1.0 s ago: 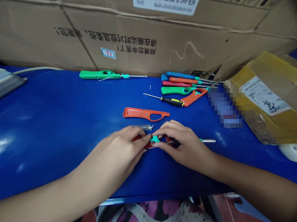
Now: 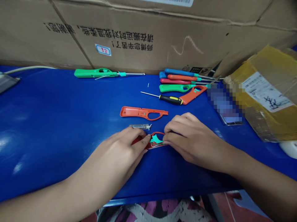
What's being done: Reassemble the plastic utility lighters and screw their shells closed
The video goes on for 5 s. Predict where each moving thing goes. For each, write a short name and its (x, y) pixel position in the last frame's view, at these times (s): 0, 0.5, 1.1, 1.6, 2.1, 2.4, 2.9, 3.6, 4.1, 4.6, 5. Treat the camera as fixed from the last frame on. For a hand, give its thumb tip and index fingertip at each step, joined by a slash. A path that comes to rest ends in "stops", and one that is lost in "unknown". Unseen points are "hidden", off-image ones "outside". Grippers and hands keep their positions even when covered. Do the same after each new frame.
left hand: (146, 147)/(153, 141) (147, 148)/(153, 142) (147, 146)/(155, 138) (154, 144)/(159, 143) (152, 138)/(159, 139) (150, 135)/(159, 129) (150, 135)/(160, 131) (150, 135)/(160, 132) (149, 135)/(160, 132) (151, 134)/(161, 131) (151, 135)/(160, 132)
right hand: (168, 141)/(166, 143) (168, 142)/(166, 145) (165, 143)/(161, 131) (164, 147)/(163, 144) (165, 138)/(158, 130) (176, 143)/(179, 134) (176, 137)/(181, 140) (184, 140)/(174, 140) (187, 146)/(178, 145) (175, 139)/(178, 143) (171, 137)/(178, 140)

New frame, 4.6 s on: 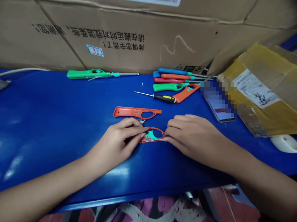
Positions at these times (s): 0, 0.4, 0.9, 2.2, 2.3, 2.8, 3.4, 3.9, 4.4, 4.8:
clear fuel tank: (141, 121) (141, 121) (133, 122) (133, 131) (133, 131) (133, 133) stops
left hand: (143, 133)/(153, 129) (144, 133)/(153, 131) (130, 122)/(131, 119) (128, 136)/(136, 131) (127, 136)/(136, 131) (128, 137)/(136, 131) (129, 139)/(136, 132) stops
right hand: (168, 137)/(172, 141) (165, 136)/(171, 138) (156, 139)/(154, 138) (151, 138)/(149, 140) (151, 137)/(149, 139) (151, 136)/(147, 136) stops

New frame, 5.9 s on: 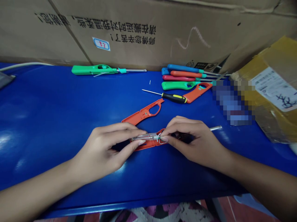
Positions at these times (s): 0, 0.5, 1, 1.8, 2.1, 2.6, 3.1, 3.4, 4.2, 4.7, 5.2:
clear fuel tank: (145, 137) (146, 138) (146, 137) (146, 141) (144, 142) (144, 143) (148, 139) (150, 138) stops
left hand: (139, 142)/(148, 137) (142, 141)/(148, 136) (142, 141)/(149, 137) (145, 150)/(149, 131) (143, 147)/(149, 136) (143, 143)/(148, 139) (140, 145)/(152, 139) (145, 161)/(154, 145) (142, 162)/(155, 145) (148, 162)/(161, 142) (148, 162)/(159, 143)
right hand: (164, 138)/(162, 140) (163, 137)/(161, 141) (162, 136)/(161, 141) (158, 142)/(153, 142) (155, 142)/(151, 142) (154, 149)/(150, 138) (170, 137)/(163, 127) (173, 140)/(165, 126) (172, 140)/(174, 141) (171, 139)/(173, 143) (164, 143)/(168, 141)

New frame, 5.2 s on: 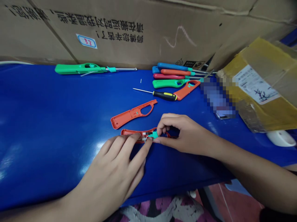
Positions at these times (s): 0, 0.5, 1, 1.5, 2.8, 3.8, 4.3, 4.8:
orange lighter body with green trigger and metal barrel: (153, 135) (153, 136) (154, 137) (154, 137) (155, 139) (155, 139) (153, 141) (154, 142)
orange lighter shell half: (134, 113) (134, 113) (134, 113) (134, 113) (149, 137) (149, 137) (148, 139) (148, 140)
left hand: (141, 160)/(151, 140) (140, 161)/(151, 142) (139, 162)/(153, 143) (140, 161)/(154, 143) (141, 146)/(152, 129) (140, 147)/(150, 135) (139, 151)/(147, 137) (136, 152)/(146, 141)
right hand: (156, 140)/(160, 138) (167, 138)/(166, 139) (167, 139)/(170, 142) (171, 138)/(167, 138) (179, 141)/(173, 137) (179, 141)/(173, 137) (178, 142)/(172, 138) (177, 144)/(172, 138)

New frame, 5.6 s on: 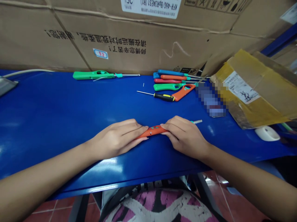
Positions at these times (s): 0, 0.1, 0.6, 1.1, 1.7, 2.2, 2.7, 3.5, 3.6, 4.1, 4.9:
orange lighter body with green trigger and metal barrel: (154, 131) (154, 132) (158, 129) (156, 128) (161, 126) (158, 128) (153, 125) (152, 122) (153, 122) (154, 123) (157, 124)
orange lighter shell half: (150, 130) (150, 131) (153, 128) (152, 127) (156, 125) (153, 127) (148, 124) (147, 121) (148, 121) (149, 123) (153, 125)
black and yellow screwdriver: (158, 96) (158, 96) (158, 96) (158, 96) (158, 96) (158, 96) (158, 96) (160, 96) (160, 97) (165, 92) (173, 99)
tiny silver screw: hidden hidden hidden hidden hidden hidden (142, 83) (142, 83) (141, 83) (142, 88) (130, 112)
left hand: (144, 139)/(153, 131) (144, 140)/(153, 131) (145, 138)/(151, 129) (140, 134)/(147, 125) (137, 133)/(148, 120) (143, 133)/(146, 127) (139, 124)/(144, 121) (138, 128)/(141, 122) (138, 129)/(142, 122) (142, 133)/(144, 124) (137, 120)/(140, 111)
right hand: (165, 131)/(160, 129) (164, 132)/(160, 130) (157, 131)/(157, 128) (169, 129)/(166, 124) (167, 131)/(172, 126) (168, 128)/(170, 129) (156, 118)/(156, 119) (164, 101)/(165, 101) (163, 101)/(165, 100) (168, 93)/(169, 92) (183, 85)/(179, 93)

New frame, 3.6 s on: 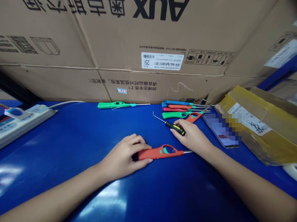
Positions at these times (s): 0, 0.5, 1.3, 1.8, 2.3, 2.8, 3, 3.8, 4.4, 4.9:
orange lighter body with green trigger and metal barrel: (164, 152) (166, 154) (169, 156) (169, 156) (169, 156) (169, 156) (170, 156) (169, 148) (171, 155) (170, 155)
orange lighter shell half: (160, 152) (161, 154) (165, 156) (165, 156) (165, 156) (165, 156) (165, 157) (165, 149) (166, 155) (165, 156)
black and yellow screwdriver: (170, 125) (174, 123) (183, 133) (182, 134) (174, 140) (171, 139) (181, 132) (196, 123) (170, 146) (165, 147)
tiny silver screw: (153, 113) (154, 119) (146, 145) (149, 146) (150, 148) (146, 152) (154, 150) (161, 144) (148, 161) (146, 161)
left hand: (150, 159)/(153, 151) (154, 164)/(156, 154) (151, 152)/(154, 143) (149, 148)/(151, 148) (150, 150)/(153, 149) (153, 155)/(153, 147) (155, 171)/(158, 152) (153, 159)/(157, 148) (157, 166)/(159, 155) (157, 167)/(159, 155)
right hand: (173, 129)/(174, 129) (178, 124)/(179, 123) (191, 123)/(188, 128) (190, 124)/(187, 128) (175, 140)/(174, 138) (173, 133)/(173, 127) (185, 120)/(182, 119) (205, 109)/(199, 111) (171, 141)/(170, 135) (165, 142)/(164, 136)

